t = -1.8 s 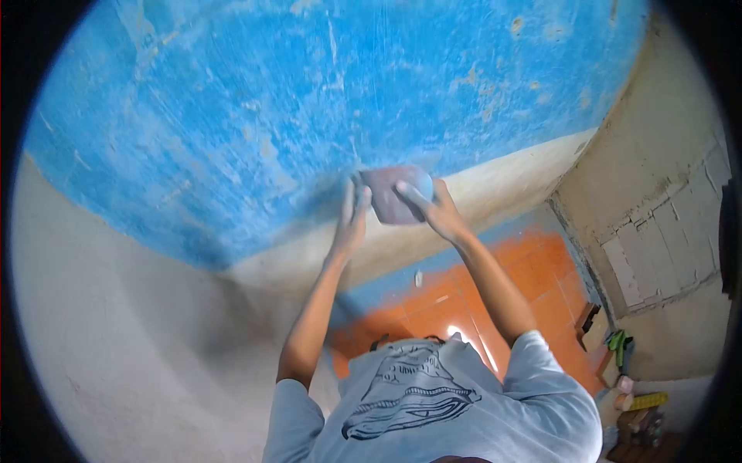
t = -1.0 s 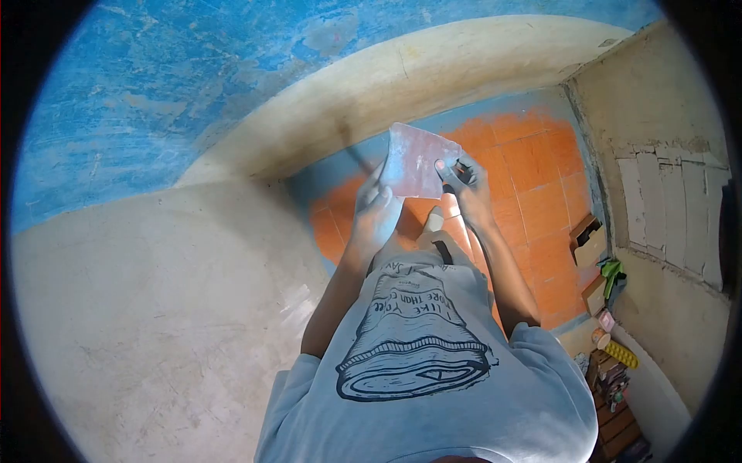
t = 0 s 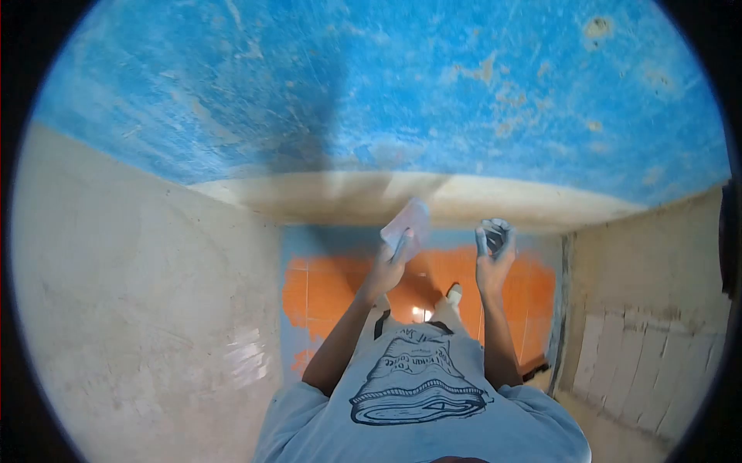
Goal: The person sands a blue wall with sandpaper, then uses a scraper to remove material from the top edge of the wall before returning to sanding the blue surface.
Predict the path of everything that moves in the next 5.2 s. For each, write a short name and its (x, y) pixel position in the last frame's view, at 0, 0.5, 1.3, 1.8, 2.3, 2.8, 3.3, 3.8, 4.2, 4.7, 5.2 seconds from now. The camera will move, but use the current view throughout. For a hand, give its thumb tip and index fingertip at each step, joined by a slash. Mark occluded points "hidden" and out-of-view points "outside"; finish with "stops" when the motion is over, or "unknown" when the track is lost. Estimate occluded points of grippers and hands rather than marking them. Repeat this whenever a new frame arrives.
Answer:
sheet of sandpaper: (406, 228) outside outside outside outside outside hidden outside outside outside outside
left hand: (409, 234)/(408, 219) outside unknown
right hand: (481, 230)/(492, 221) (579, 153)/(600, 131) (569, 129)/(593, 105) (566, 135)/(592, 110) (552, 126)/(585, 101) (547, 122)/(583, 99) (572, 123)/(606, 104) (565, 118)/(598, 93) (548, 111)/(588, 88) (546, 112)/(586, 86) (555, 128)/(582, 90)

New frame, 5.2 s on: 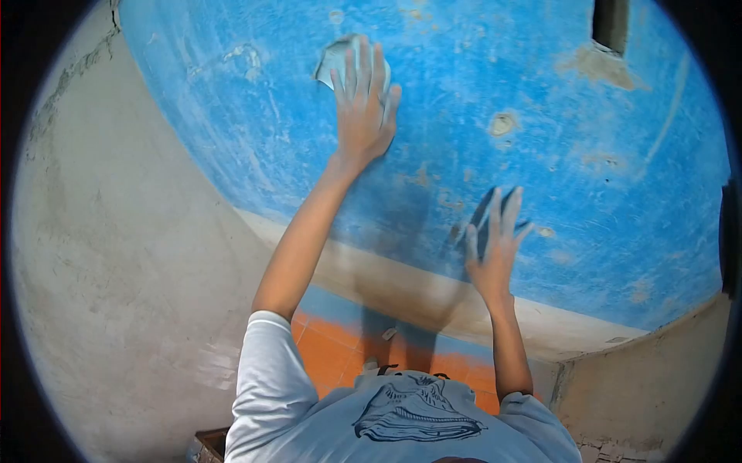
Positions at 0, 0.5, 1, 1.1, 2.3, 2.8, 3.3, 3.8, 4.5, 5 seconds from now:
sheet of sandpaper: (350, 65) (302, 70) (326, 65) (379, 77) (369, 79) (380, 83) (374, 76) (264, 64) (268, 83) (248, 143)
left hand: (389, 79)/(355, 45) (336, 39)/(302, 39) (359, 29)/(306, 41) (414, 53)/(352, 44) (420, 69)/(362, 48) (429, 79)/(377, 53) (424, 81)/(382, 52) (291, 38)/(257, 40) (302, 86)/(291, 75) (273, 124)/(258, 120)
right hand: (474, 226)/(498, 189) (519, 226)/(538, 187) unknown

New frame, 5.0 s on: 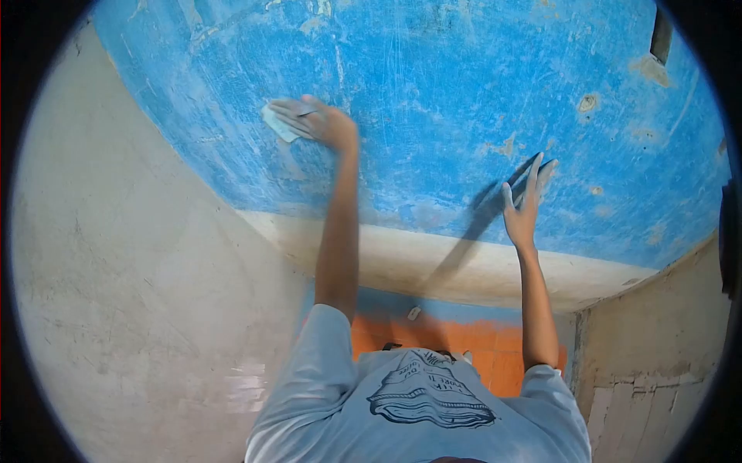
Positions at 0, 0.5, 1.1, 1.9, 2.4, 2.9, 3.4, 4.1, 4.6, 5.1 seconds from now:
sheet of sandpaper: (286, 119) (366, 130) (442, 293) (458, 310) (501, 81) (488, 42) (454, 35) (480, 23) (472, 15) (384, 45)
left hand: (324, 93)/(295, 90) (404, 127)/(375, 110) (433, 282)/(432, 280) (411, 291)/(411, 278) (305, 115)/(301, 93) (310, 119)/(306, 95) stops
right hand: (504, 183)/(542, 155) (498, 183)/(533, 159) (453, 292)/(450, 281) (452, 304)/(447, 297) (491, 86)/(508, 49) (454, 37)/(496, 14) (424, 62)/(422, 24) (452, 22)/outside (452, 35)/outside (384, 56)/(367, 21)

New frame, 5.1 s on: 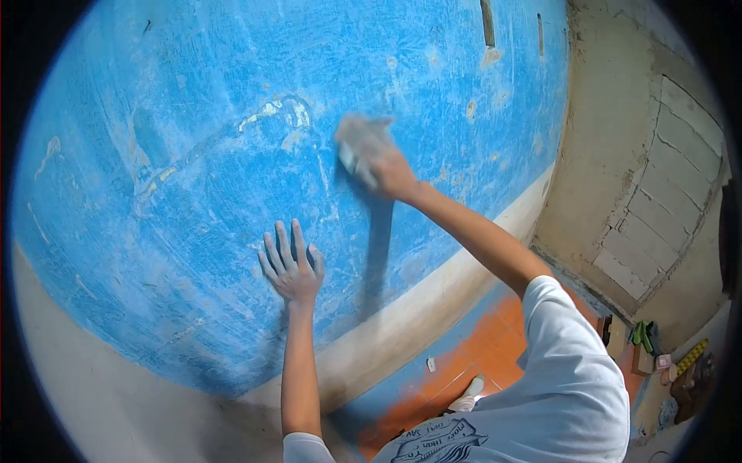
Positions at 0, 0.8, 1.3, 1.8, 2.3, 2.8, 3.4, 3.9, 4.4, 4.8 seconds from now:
sheet of sandpaper: (362, 139) (412, 80) (440, 44) (449, 41) (452, 46) (439, 45) (442, 46) (437, 46) (447, 47) (459, 45)
left hand: (307, 246)/(294, 222) (332, 201)/(319, 172) (349, 125)/(351, 89) unknown
right hand: (358, 150)/(344, 122) (407, 100)/(395, 74) (426, 58)/(428, 35) (432, 54)/(437, 27) (434, 57)/(443, 30) (429, 54)/(432, 26) (428, 70)/(430, 35) (436, 64)/(432, 38) (437, 61)/(439, 34) (439, 52)/(448, 26)

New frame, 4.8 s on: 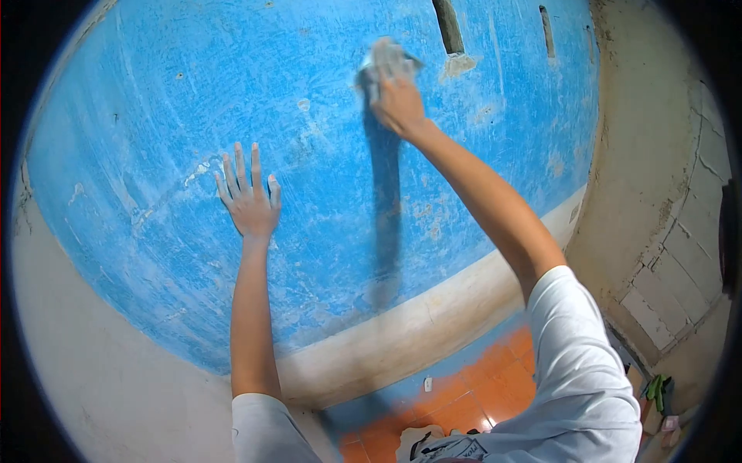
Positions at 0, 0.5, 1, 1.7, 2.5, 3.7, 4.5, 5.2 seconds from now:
sheet of sandpaper: (388, 64) (377, 73) (380, 83) (392, 75) (372, 83) (389, 72) (358, 84) (391, 52)
right hand: (366, 77)/(371, 45) (357, 90)/(363, 51) (362, 101)/(359, 73) (370, 89)/(382, 57) (362, 107)/(351, 76) (367, 87)/(379, 52) (351, 111)/(337, 83) (362, 70)/(371, 37)

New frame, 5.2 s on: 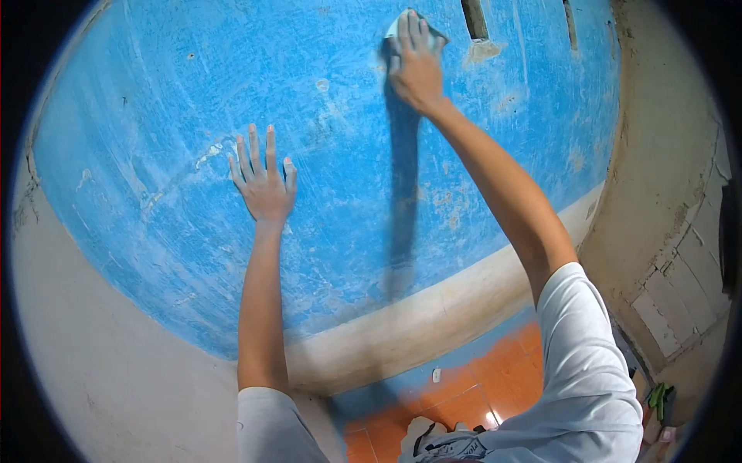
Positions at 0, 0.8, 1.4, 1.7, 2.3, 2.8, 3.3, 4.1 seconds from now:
sheet of sandpaper: (414, 34) (387, 43) (407, 40) (401, 38) (400, 37) (380, 49) (384, 51) (399, 41)
right hand: (383, 51)/(394, 17) (361, 53)/(381, 25) (373, 46)/(392, 20) (373, 40)/(394, 17) (373, 42)/(393, 18) (357, 66)/(368, 36) (358, 61)/(370, 32) (364, 50)/(383, 24)

